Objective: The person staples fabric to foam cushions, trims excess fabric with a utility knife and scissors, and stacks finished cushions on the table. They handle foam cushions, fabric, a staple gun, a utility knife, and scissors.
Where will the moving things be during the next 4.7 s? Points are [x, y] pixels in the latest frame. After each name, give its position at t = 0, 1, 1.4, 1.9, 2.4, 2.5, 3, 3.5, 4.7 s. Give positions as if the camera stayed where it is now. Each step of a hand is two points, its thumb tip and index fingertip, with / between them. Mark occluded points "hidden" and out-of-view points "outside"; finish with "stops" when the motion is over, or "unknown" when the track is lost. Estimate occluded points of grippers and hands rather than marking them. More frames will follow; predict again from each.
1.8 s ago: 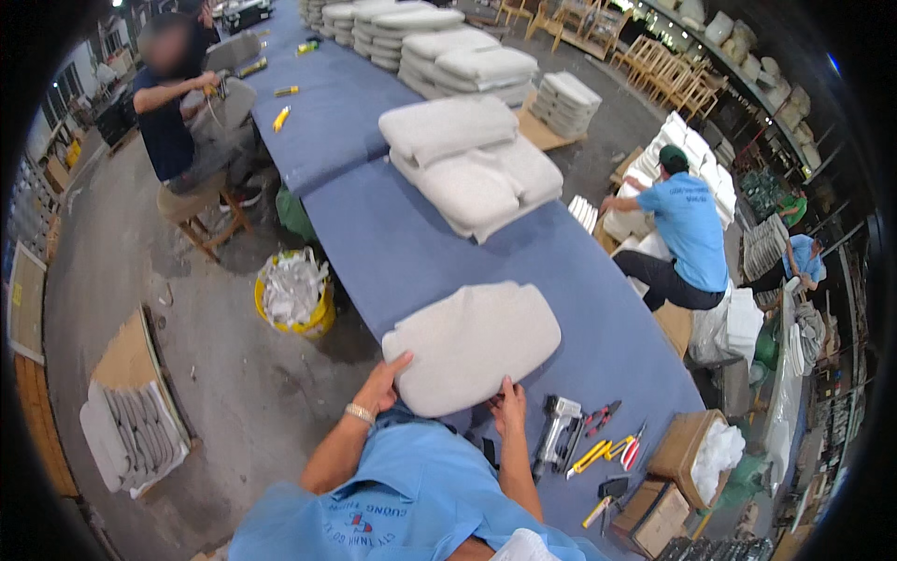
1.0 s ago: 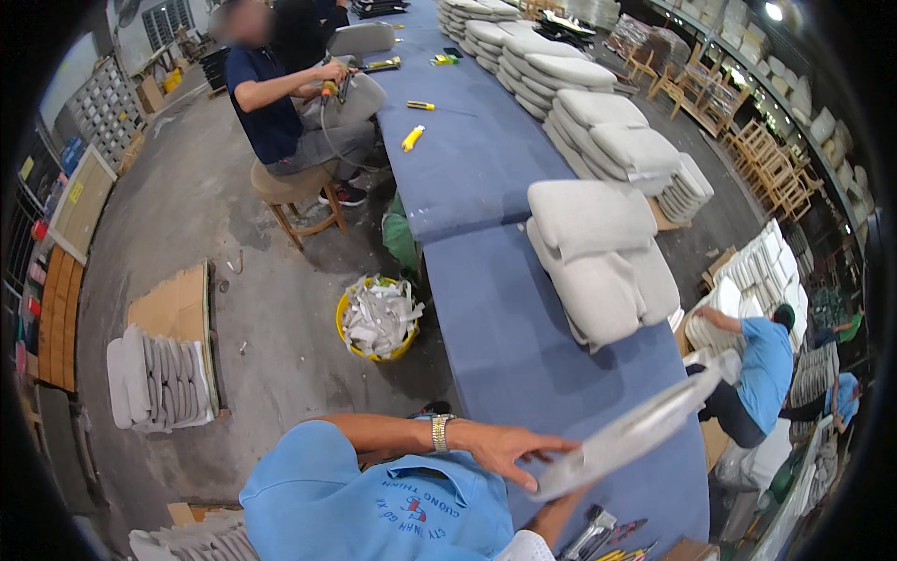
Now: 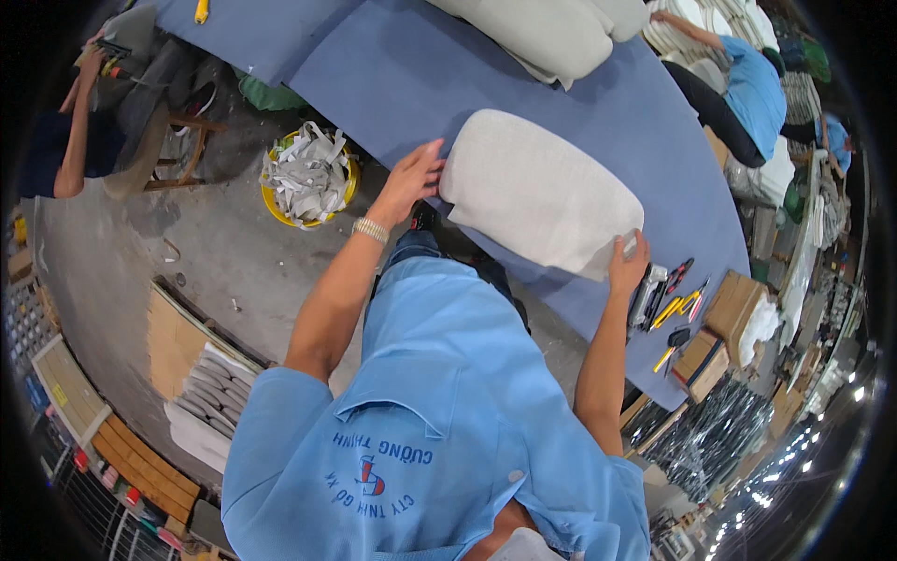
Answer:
light grey fabric-covered cushion: [540, 192] [578, 214] [587, 257] [586, 269] [585, 249] [577, 248] [564, 270] [567, 272] [591, 218]
left hand: [436, 148]/[441, 145] [492, 185]/[476, 153] [636, 271]/[653, 249] [648, 273]/[644, 255] [642, 258]/[646, 243] [643, 265]/[646, 253] [638, 279]/[638, 273] [640, 284]/[641, 274] [592, 230]/[583, 199]
right hand: [614, 239]/[636, 229] [674, 243]/[667, 235] [645, 274]/[667, 261] [638, 281]/[650, 273] [650, 266]/[655, 257] [649, 272]/[654, 263] [640, 293]/[642, 285] [643, 291]/[646, 293] [661, 233]/[664, 233]

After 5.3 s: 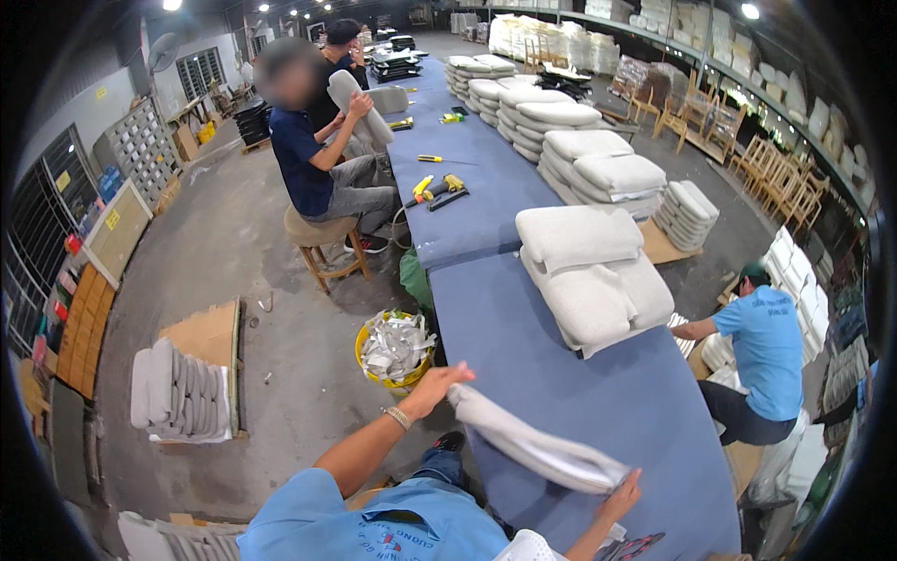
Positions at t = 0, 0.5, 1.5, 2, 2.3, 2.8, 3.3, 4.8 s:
light grey fabric-covered cushion: [537, 442] [507, 475] [610, 281] [616, 289] stops
left hand: [468, 378]/[475, 379] [448, 429]/[445, 439] [583, 299]/[573, 303] [530, 255]/[529, 233] [547, 267]/[542, 243] [513, 370]/[512, 378] [497, 390]/[494, 400] [448, 264]/[445, 253]
right hand: [631, 471]/[619, 471] [581, 511]/[585, 511] [532, 494]/[559, 486] [508, 468]/[527, 470] [508, 479]/[525, 483] [498, 484]/[513, 485] [515, 510]/[528, 507] [608, 207]/[614, 190]

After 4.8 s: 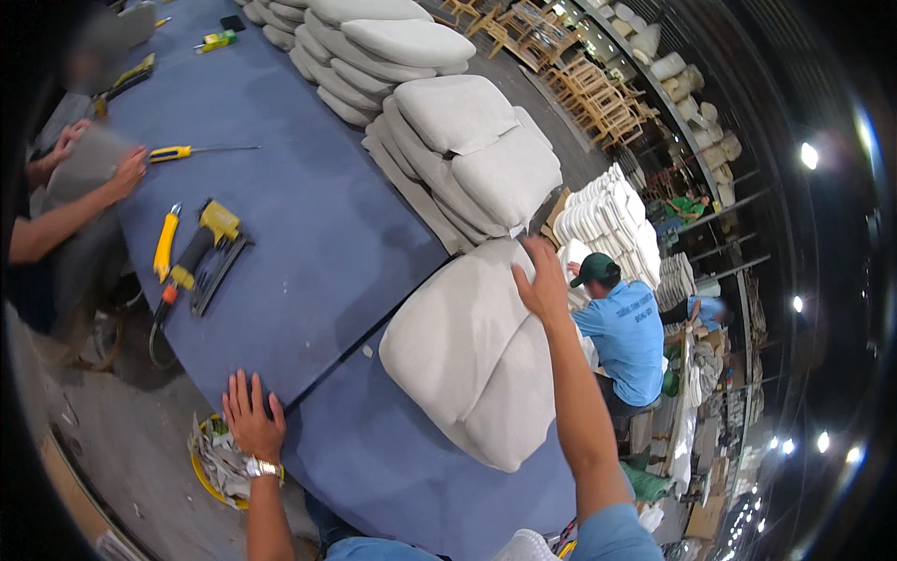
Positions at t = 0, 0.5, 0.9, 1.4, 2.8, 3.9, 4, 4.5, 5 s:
light grey fabric-covered cushion: [507, 175] [518, 171] [667, 305] outside [581, 536] outside outside outside outside
left hand: [267, 397]/[252, 376] [266, 401]/[250, 378] [270, 390]/[253, 372] [281, 394]/[267, 372] [600, 538]/[591, 516] outside/[602, 560] outside/[609, 560] outside/[613, 559] [620, 559]/[620, 545]
right hand: [515, 267]/[528, 239] [508, 215]/[510, 193] [762, 304]/[762, 296] [663, 553]/[675, 535] [598, 524]/[607, 501] [621, 543]/[609, 543] [625, 545]/[613, 544] [626, 544]/[612, 550] [643, 521]/[624, 533]

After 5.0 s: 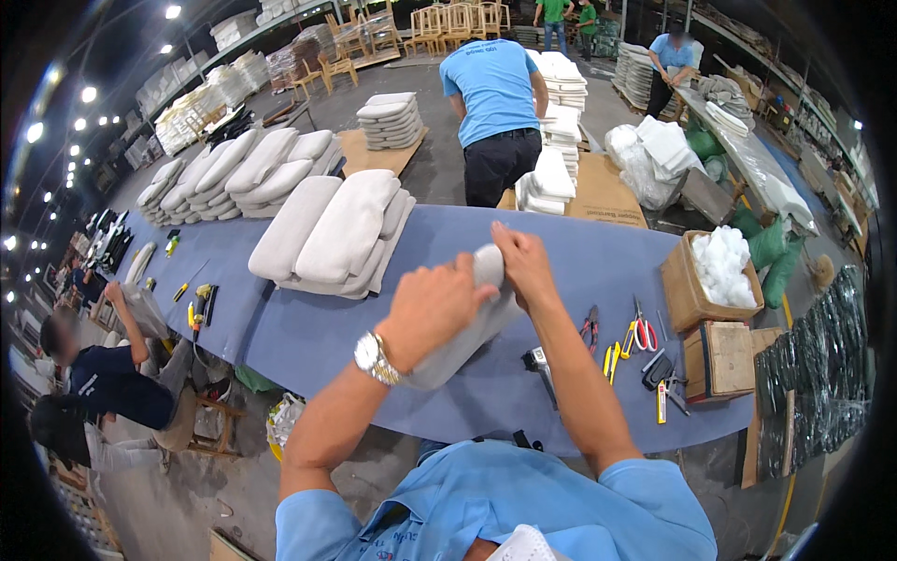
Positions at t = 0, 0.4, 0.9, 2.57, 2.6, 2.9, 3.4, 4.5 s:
light grey fabric-covered cushion: [462, 323] [417, 318] [402, 296] [457, 273] [439, 276] [412, 313] [463, 299] [468, 346]
left hand: [491, 291]/[459, 270] [415, 242]/[400, 267] [398, 249]/[385, 245] [365, 326]/[339, 287] [341, 310]/[307, 263] [396, 246]/[382, 218] [444, 287]/[447, 270] [468, 267]/[474, 261]
right hand: [494, 223]/[501, 258] [416, 218]/[432, 248] [414, 215]/[421, 239] [555, 253]/[541, 255] [549, 265]/[535, 267] [483, 358]/[483, 365] [466, 215]/[448, 205] [482, 266]/[487, 250]

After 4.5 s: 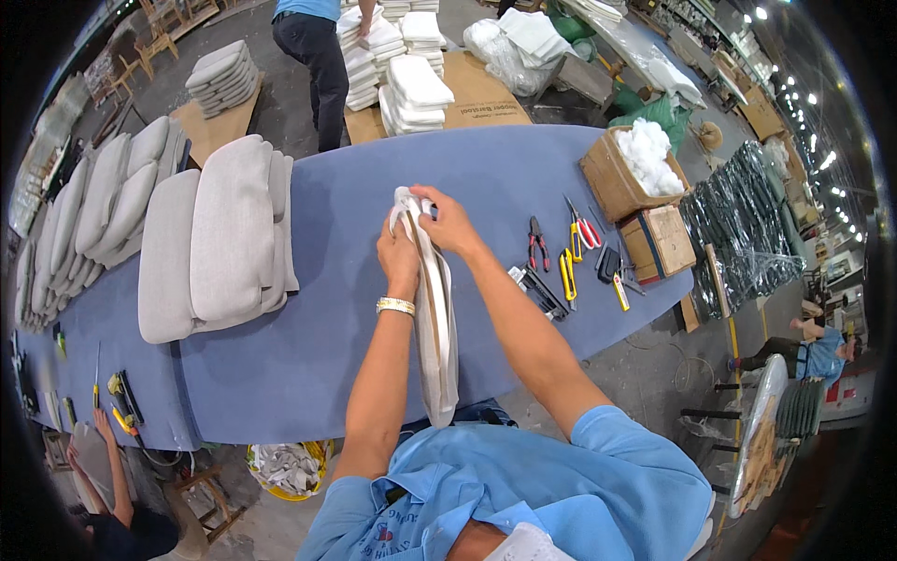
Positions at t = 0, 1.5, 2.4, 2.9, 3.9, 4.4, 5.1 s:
light grey fabric-covered cushion: [430, 309] [451, 233] [442, 219] [462, 225] [460, 224] [449, 225] [445, 226]
silver pneumatic staple gun: [537, 292] [537, 292] [537, 292] [537, 292] [531, 186] [497, 188] [502, 188]
left hand: [396, 220]/[396, 209] [449, 222]/[451, 219] [444, 185]/[452, 180] [445, 190]/[448, 180] [468, 209]/[461, 173] [464, 213]/[457, 172] [460, 171]/[476, 174]
right hand: [416, 214]/[412, 193] [461, 197]/[457, 209] [461, 189]/[455, 205] [485, 216]/[477, 216] [523, 205]/[508, 173] [498, 196]/[473, 173] [502, 199]/[474, 174]

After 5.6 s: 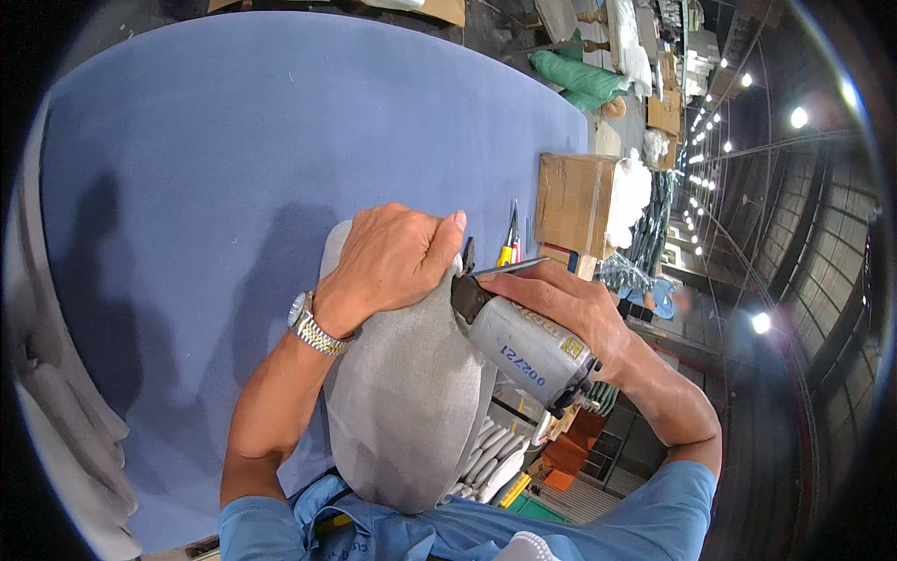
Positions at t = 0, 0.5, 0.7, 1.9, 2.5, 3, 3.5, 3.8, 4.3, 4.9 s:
light grey fabric-covered cushion: [406, 367] [392, 367] [391, 376] outside outside [286, 560] [236, 512] outside [418, 546] [399, 489]
silver pneumatic staple gun: [526, 341] [520, 348] [517, 344] [442, 445] stops
left hand: [457, 218]/[419, 266] [443, 213]/[415, 266] [441, 209]/[408, 262] outside outside outside outside/[180, 558] outside/[224, 537] outside [293, 495]/[215, 420]
right hand: [518, 347]/[489, 272] [507, 346]/[472, 277] [506, 356]/[472, 273] [585, 497]/[596, 476] outside [336, 337]/[283, 329] [362, 343]/[288, 328] outside outside/[522, 533] [508, 535]/[555, 462]

